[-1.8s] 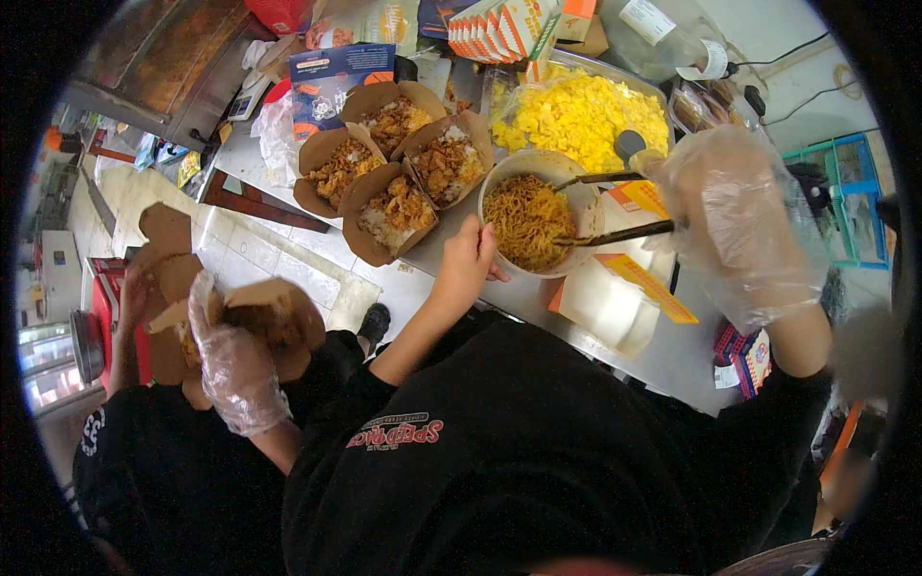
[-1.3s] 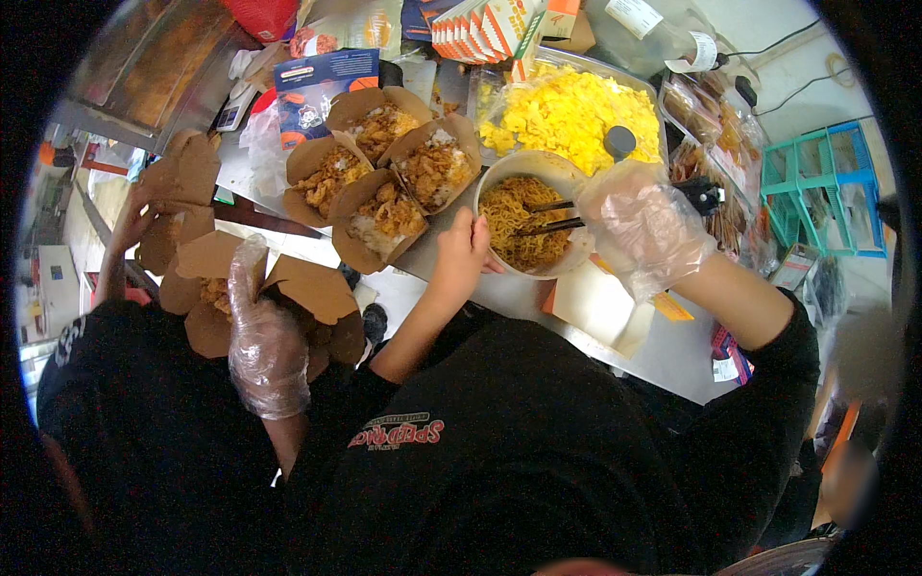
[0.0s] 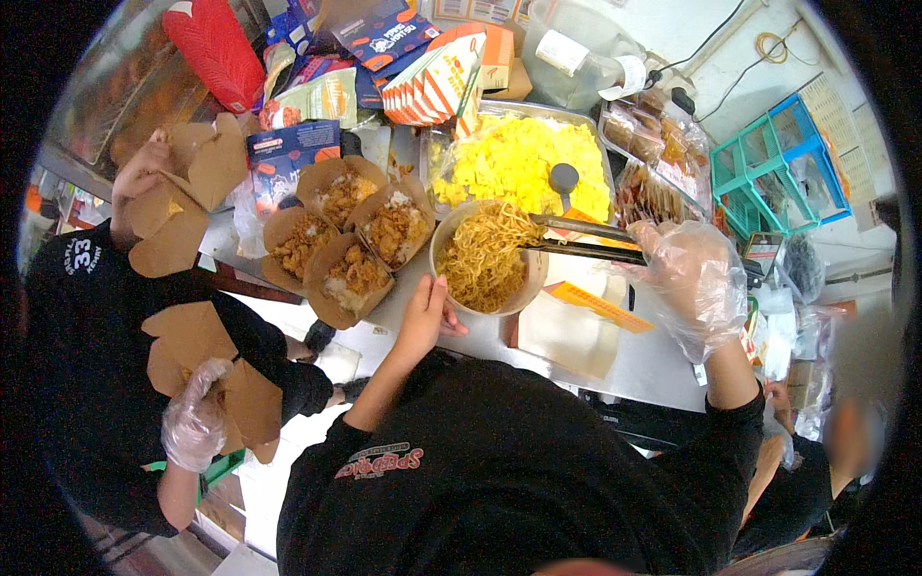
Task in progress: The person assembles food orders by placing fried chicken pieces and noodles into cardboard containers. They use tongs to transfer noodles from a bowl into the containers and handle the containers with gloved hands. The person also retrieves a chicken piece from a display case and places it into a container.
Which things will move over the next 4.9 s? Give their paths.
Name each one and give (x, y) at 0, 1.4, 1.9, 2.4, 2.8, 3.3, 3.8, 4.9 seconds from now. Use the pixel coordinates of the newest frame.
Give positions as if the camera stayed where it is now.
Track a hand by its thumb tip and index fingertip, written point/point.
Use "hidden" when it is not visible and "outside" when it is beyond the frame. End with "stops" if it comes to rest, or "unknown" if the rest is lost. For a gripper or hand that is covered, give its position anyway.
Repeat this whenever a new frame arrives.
black metal tongs: (591, 239) (770, 166) (810, 212) (838, 255) (732, 272) (617, 253) (604, 253) (524, 261)
clump of fried noodles: (497, 238) (607, 99) (671, 137) (724, 178) (635, 236) (565, 266) stops
right hand: (631, 268)/(649, 238) (796, 224)/(824, 176) unknown

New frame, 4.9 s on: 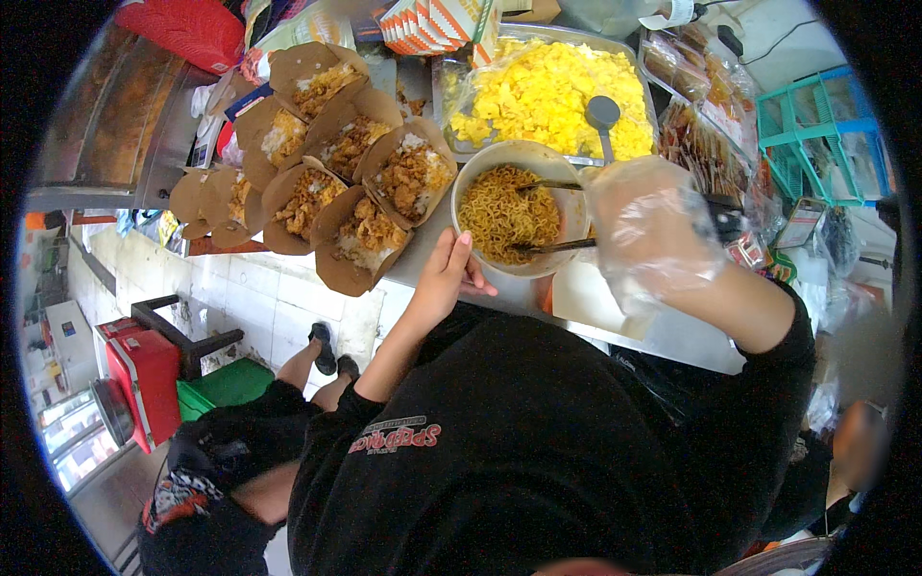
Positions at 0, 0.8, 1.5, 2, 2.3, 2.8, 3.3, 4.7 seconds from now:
black metal tongs: (562, 216) (642, 179) (853, 230) (741, 301) (699, 321) (655, 339) (656, 321) (707, 334)
clump of fried noodles: hidden (525, 184) (624, 115) (614, 227) (607, 264) (599, 301) (597, 292) (590, 290)
left hand: (466, 231)/(471, 247) (474, 233)/(482, 246) (488, 229)/(496, 244) (492, 231)/(494, 246) (490, 231)/(490, 248) (482, 236)/(485, 252) (508, 358)/(507, 339) (542, 316)/(532, 308)
right hand: (617, 220)/(622, 205) (735, 235)/(721, 197) (873, 337)/(899, 297) unknown

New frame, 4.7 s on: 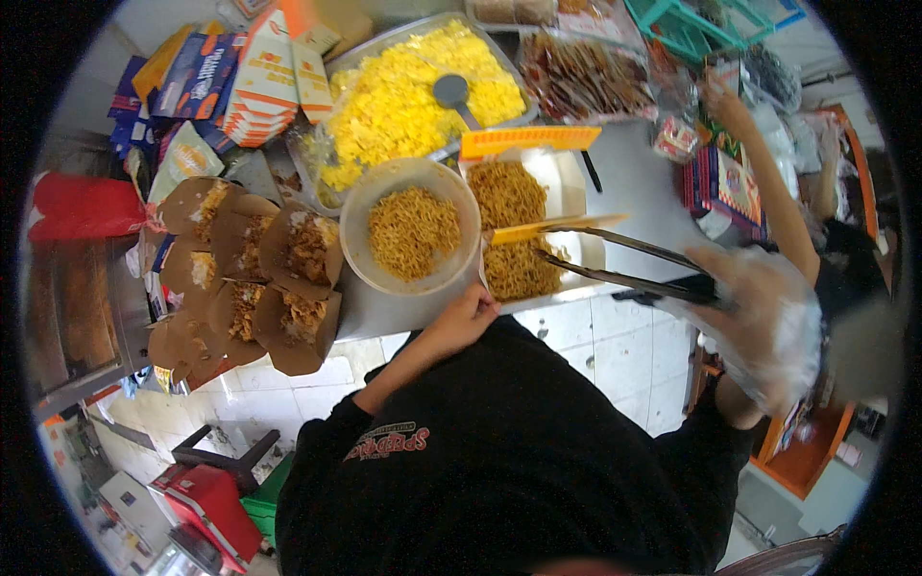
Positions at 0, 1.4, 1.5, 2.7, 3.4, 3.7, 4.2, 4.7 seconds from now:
black metal tongs: (634, 264) (399, 89) (399, 89) (399, 89) (399, 89) (399, 89) hidden hidden
left hand: (495, 307)/(485, 304) (488, 356)/(486, 346) (483, 369)/(483, 356) (397, 451)/(393, 438) outside outside outside outside
right hand: (707, 307)/(709, 248) (520, 78)/(495, 50) (556, 112)/(529, 84) (388, 377)/(379, 357) (449, 401)/(444, 381) (443, 464)/(434, 445) (420, 505)/(413, 490) (381, 556)/(375, 541)

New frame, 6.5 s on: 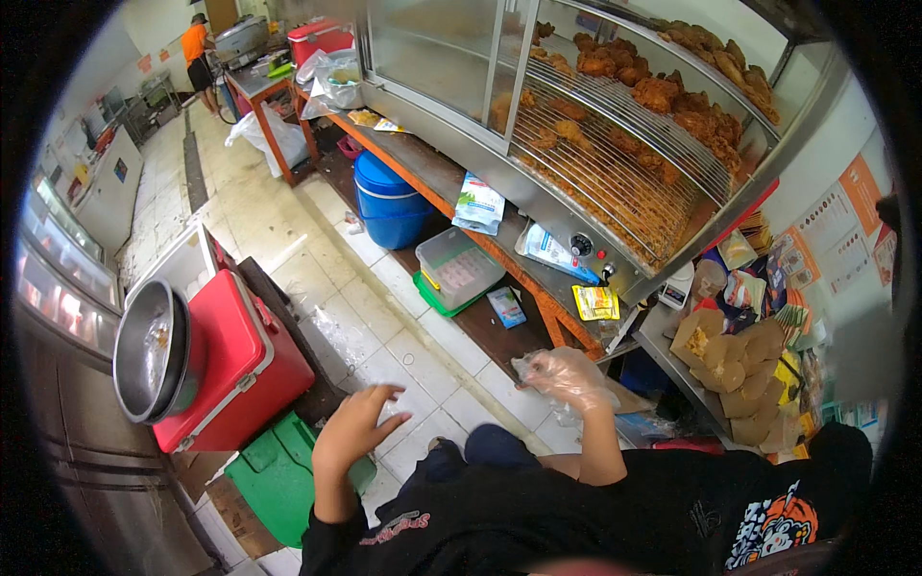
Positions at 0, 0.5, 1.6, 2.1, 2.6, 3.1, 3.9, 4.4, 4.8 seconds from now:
round brown patties: hidden hidden hidden hidden hidden (535, 124) (647, 394) (668, 388) (692, 424)
left hand: (410, 424)/(401, 397) (479, 295)/(478, 280) (457, 217)/(453, 214) (416, 212)/(413, 212) (417, 209)/(419, 209) (456, 214)/(467, 216) (633, 388)/(646, 375) (667, 385)/(684, 365) (712, 409)/(727, 389)
right hand: (527, 380)/(533, 365) (497, 150)/(530, 131) (483, 87)/(484, 87) (474, 96)/(472, 95) (467, 97)/(462, 92) (517, 128)/(528, 111) (661, 404)/(658, 393) (685, 401)/(671, 381) (710, 432)/(695, 415)

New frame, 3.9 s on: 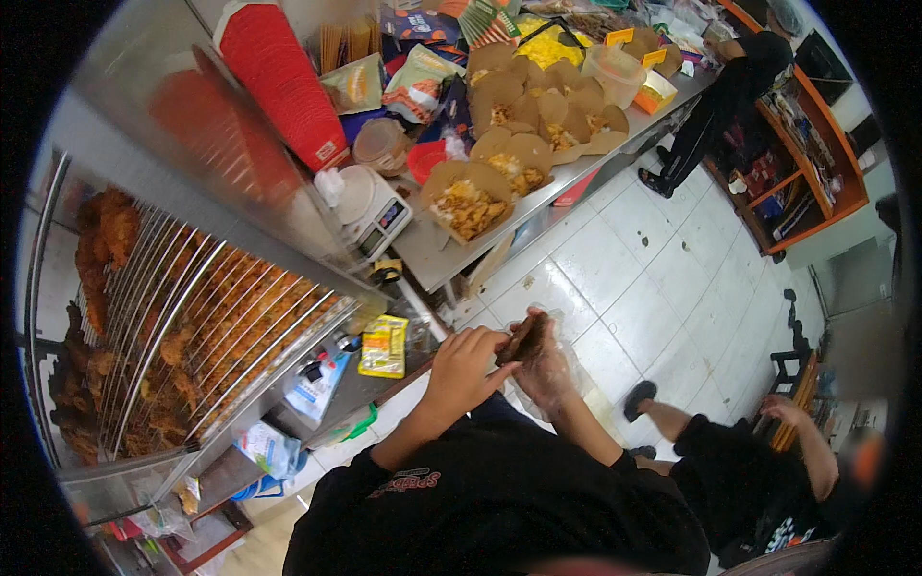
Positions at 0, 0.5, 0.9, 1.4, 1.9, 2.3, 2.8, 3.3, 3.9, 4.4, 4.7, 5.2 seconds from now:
round brown patties: (524, 340) (525, 293) (576, 238) (670, 246) (641, 137) (587, 153) (616, 137) (637, 132) (607, 130) (583, 134) (576, 139) (566, 191)
brown cardboard box of rice and chicken: (467, 203) (467, 203) (467, 203) (467, 203) (467, 203) (467, 203) (467, 203) (467, 203) (467, 203) (467, 203) (465, 225) (453, 248)
left hand: (512, 364)/(500, 338) (521, 301)/(501, 261) (576, 224)/(555, 184) (650, 179)/(653, 165) (498, 145)/(491, 133) (568, 153)/(552, 143) (557, 124)/(546, 124) (641, 132)/(641, 131) (539, 146)/(531, 147) (464, 184)/(452, 179) (439, 229)/(408, 240) (418, 263)/(412, 270)
right hand: (544, 320)/(526, 311) (550, 266)/(514, 273) (595, 212)/(564, 223) (680, 221)/(660, 231) (639, 136)/(622, 129) (563, 124)/(550, 144) (615, 119)/(592, 122) (628, 111)/(619, 117) (594, 104)/(586, 120) (577, 124)/(566, 112) (557, 140)/(547, 129) (558, 206)/(545, 187)

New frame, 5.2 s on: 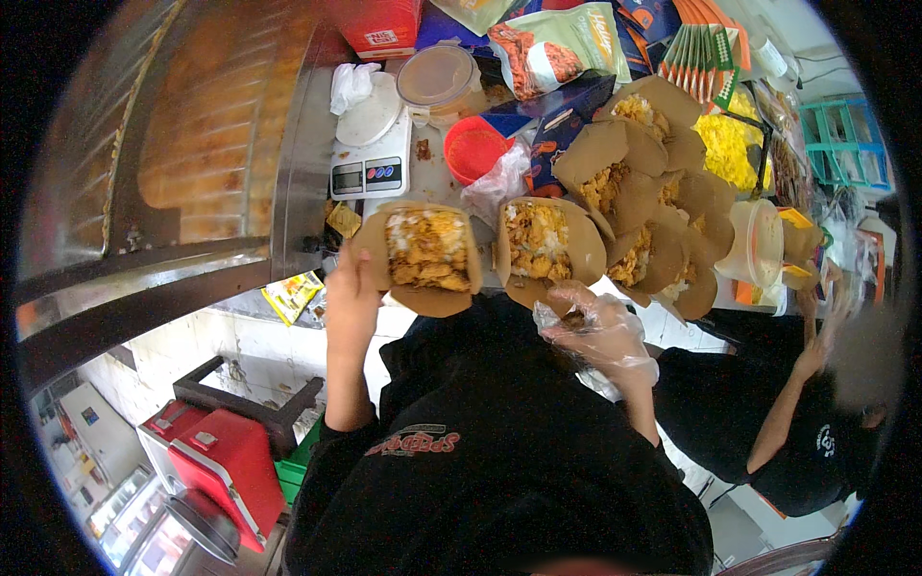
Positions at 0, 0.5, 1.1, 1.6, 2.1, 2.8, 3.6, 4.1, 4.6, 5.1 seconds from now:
round brown patties: (572, 325) (576, 327) (584, 348) (600, 341) (572, 358) (345, 339) (374, 282) (361, 293) stops
brown cardboard box of rice and chicken: (425, 252) (386, 233) (410, 130) (583, 38) (589, 43) stops
large kitchen knife with black handle: hidden hidden (425, 218) (425, 218) (425, 218) (425, 218) (506, 159) (463, 238) (432, 235) (541, 218)
small container with red lid: (475, 150) (475, 150) (475, 150) (475, 150) (475, 150) (475, 150) (391, 198) (413, 276) (434, 220) (455, 170)
left hand: (366, 254)/(363, 247) (323, 231)/(320, 225) (290, 107)/(310, 91) (536, 23)/(537, 31) (463, 233)/(463, 189) (360, 304)/(354, 302) (393, 261)/(385, 266) (411, 274)/(354, 242) (415, 269)/(381, 233) (447, 211)/(435, 177)
right hand: (547, 334)/(561, 295) (544, 326)/(557, 301) (536, 331)/(547, 303) (538, 321)/(548, 297) (550, 273)/(547, 243) (443, 221)/(434, 199) (520, 132)/(522, 87) (472, 150)/(433, 168) (426, 281)/(414, 257) (501, 278)/(512, 244)

